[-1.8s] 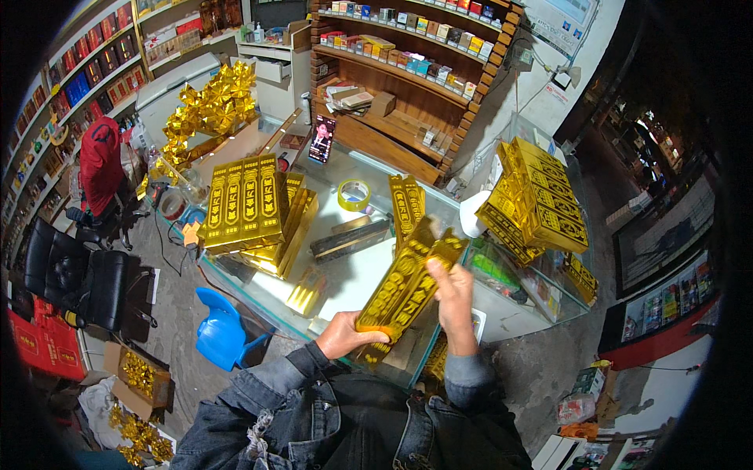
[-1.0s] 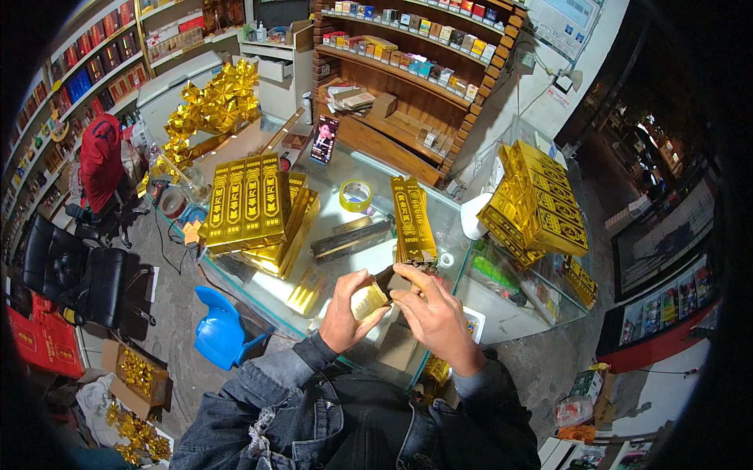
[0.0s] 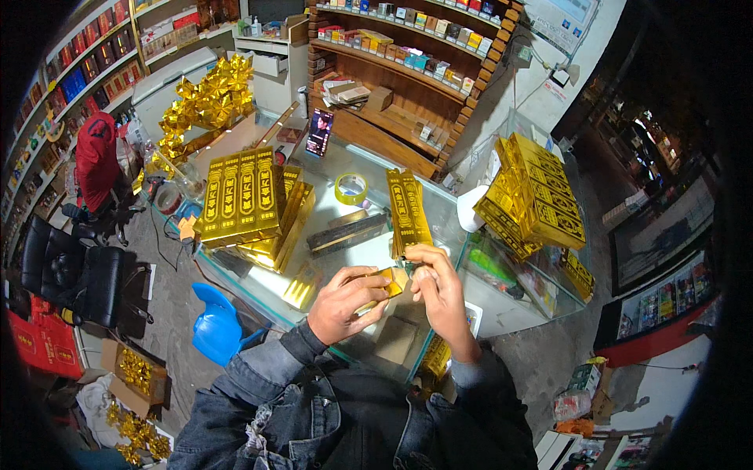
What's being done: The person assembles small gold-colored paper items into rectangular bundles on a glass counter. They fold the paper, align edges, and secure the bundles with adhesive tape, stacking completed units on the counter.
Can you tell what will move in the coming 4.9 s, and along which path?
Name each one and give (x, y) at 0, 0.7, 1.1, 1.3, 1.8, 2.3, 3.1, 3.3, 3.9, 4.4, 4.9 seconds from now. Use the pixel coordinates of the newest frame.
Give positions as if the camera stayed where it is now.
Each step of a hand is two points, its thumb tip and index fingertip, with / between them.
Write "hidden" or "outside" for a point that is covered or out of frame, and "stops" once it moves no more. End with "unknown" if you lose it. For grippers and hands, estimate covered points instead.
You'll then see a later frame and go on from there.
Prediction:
gold paper bar box: (386, 287) (377, 295) (391, 273) (389, 259) (376, 275) (384, 282) (379, 287) (387, 285) (388, 288) (317, 262) (307, 273)
left hand: (381, 305)/(384, 295) (383, 312)/(376, 273) (393, 359)/(423, 346) (395, 335)/(389, 290) (373, 294)/(372, 261) (388, 297)/(394, 269) (387, 295)/(389, 270) (386, 300)/(391, 285) (393, 309)/(381, 270) (328, 267)/(316, 240) (368, 272)/(351, 237)
right hand: (411, 277)/(406, 259) (388, 288)/(388, 272) (392, 282)/(386, 277) (381, 289)/(392, 264) (380, 299)/(396, 262) (401, 293)/(401, 279) (404, 292)/(400, 279) (414, 281)/(411, 266) (403, 285)/(404, 271) (397, 238)/(422, 224) (403, 239)/(427, 228)

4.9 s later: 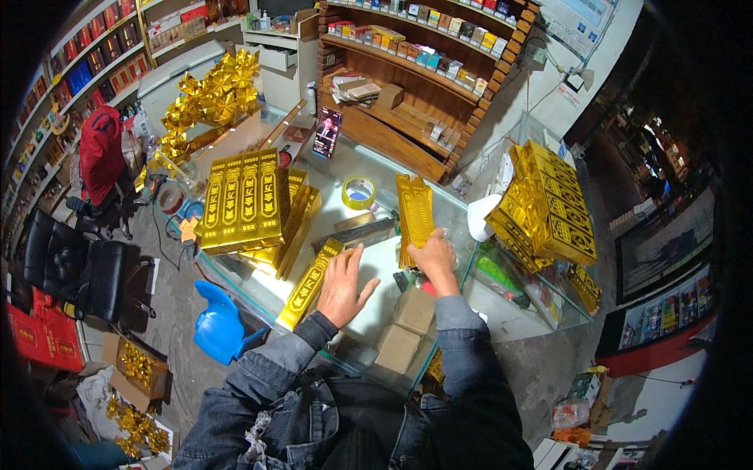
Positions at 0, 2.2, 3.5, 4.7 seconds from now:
gold paper bar box: (418, 220) (359, 277) (360, 304) (377, 345)
gold paper bar box: hidden (378, 260) (413, 245) (413, 245)
left hand: (374, 281)/(357, 245) (361, 272)/(365, 263) (341, 311)/(378, 294) (348, 378)/(368, 323)
right hand: (410, 246)/(436, 236) (388, 300)/(391, 281) (398, 252)/(399, 237) (404, 366)/(405, 347)

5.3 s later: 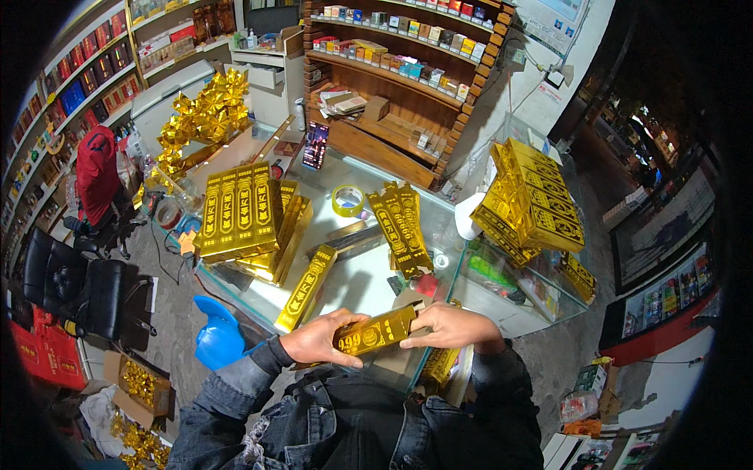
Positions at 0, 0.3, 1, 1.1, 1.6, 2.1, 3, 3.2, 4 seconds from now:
gold paper bar box: (376, 331) (380, 289) (415, 277) (411, 271) (392, 298) (381, 293) (382, 298) (375, 302) (398, 281)
left hand: (358, 367)/(365, 315) (383, 326)/(370, 284) (388, 336)/(381, 315) (390, 330)/(372, 286) (392, 318)/(380, 268) (382, 314)/(387, 293) (380, 319)/(381, 301) (385, 319)/(369, 283) (403, 376)/(428, 352)
right hand: (405, 347)/(410, 337) (380, 300)/(382, 285) (432, 252)/(425, 253) (412, 268)/(417, 272) (420, 308)/(414, 294) (400, 307)/(407, 296) (398, 287)/(391, 278) (389, 298)/(387, 284) (396, 291)/(392, 280)

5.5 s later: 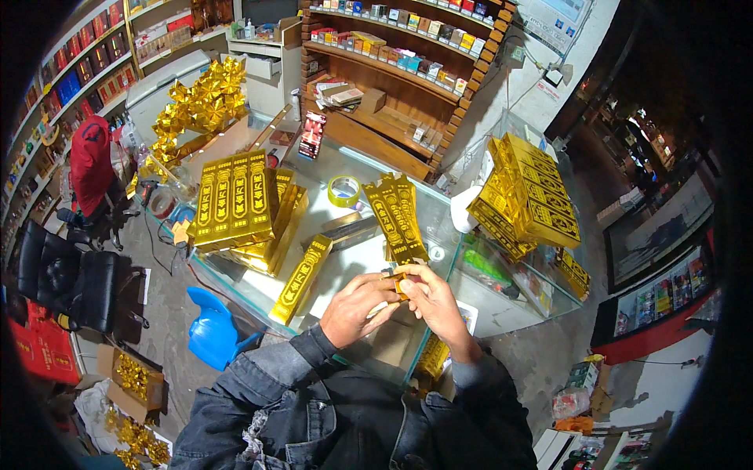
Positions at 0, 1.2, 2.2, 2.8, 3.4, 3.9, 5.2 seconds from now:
gold paper bar box: (388, 291) (321, 279) stops
gold paper bar box: (392, 223) (391, 218) (351, 253) (352, 293) (344, 311) (342, 318) (436, 270)
left hand: (392, 309)/(394, 295) (332, 292)/(332, 262) (336, 256)/(343, 227) (329, 320)/(372, 299) (335, 325)/(370, 306) (335, 322)/(368, 305) (391, 335)/(387, 324)
right hand: (403, 285)/(397, 273) (394, 254)/(418, 237) (375, 313)/(372, 304) (380, 247)/(378, 223) (399, 258)/(402, 248) (408, 269)/(406, 260) (470, 222)/(461, 220)

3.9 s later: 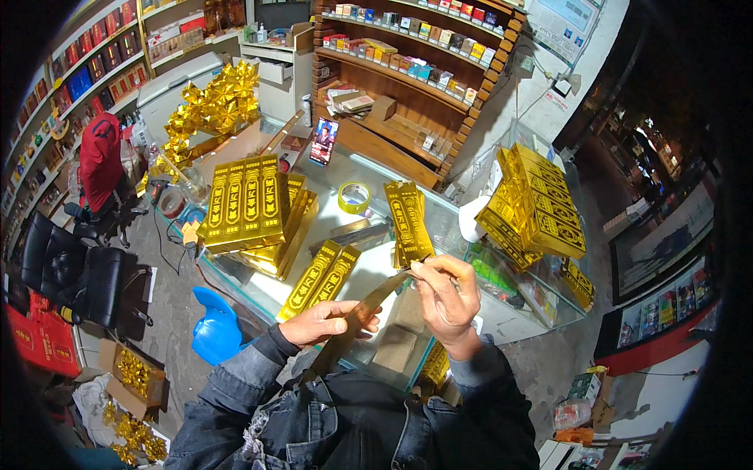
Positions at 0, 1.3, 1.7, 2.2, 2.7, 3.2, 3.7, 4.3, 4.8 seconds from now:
gold paper bar box: (359, 317) (439, 274) (400, 293) (399, 294) (399, 292) (400, 301) (418, 288) (399, 288) (404, 301)
left hand: (343, 326)/(375, 311) (397, 341)/(394, 330) (399, 314)/(396, 274) (404, 311)/(409, 284) (404, 306)/(405, 285) (410, 317)/(404, 292) (408, 356)/(438, 344) (397, 310)/(396, 278) (402, 319)/(405, 304)
right hand: (417, 276)/(415, 267) (478, 231)/(469, 229) (412, 302)/(438, 261) (422, 302)/(423, 293) (420, 304)/(412, 286) (417, 297)/(413, 283) (420, 288)/(412, 282) (394, 311)/(422, 285) (419, 308)/(422, 293)

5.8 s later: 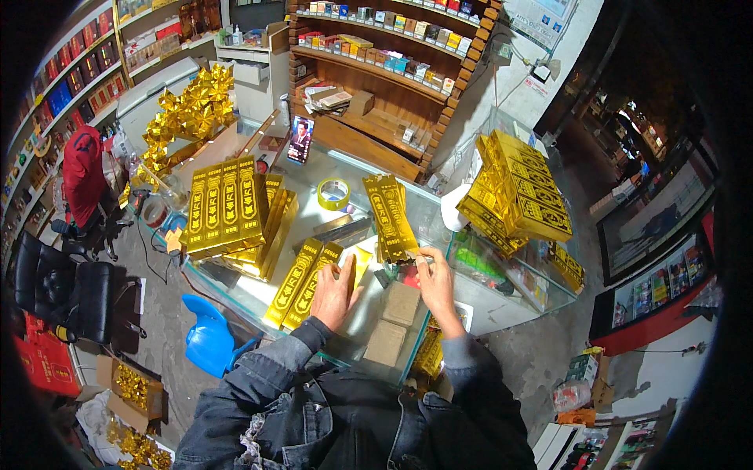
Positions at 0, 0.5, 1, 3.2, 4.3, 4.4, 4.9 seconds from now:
gold paper bar box: (346, 277) (328, 284) (330, 291) stops
gold paper bar box: (391, 216) (390, 216) (351, 258) (384, 281) (399, 293) (400, 293) (412, 286)
left hand: (359, 289)/(350, 255) (353, 296)/(353, 270) (333, 254)/(356, 241) (387, 307)/(372, 276) (400, 310)/(396, 274) (399, 309)/(402, 277) (407, 302)/(408, 279)
right hand: (419, 260)/(421, 252) (396, 250)/(415, 235) (399, 296)/(391, 297) (385, 280)/(381, 258) (419, 304)/(418, 293) stops

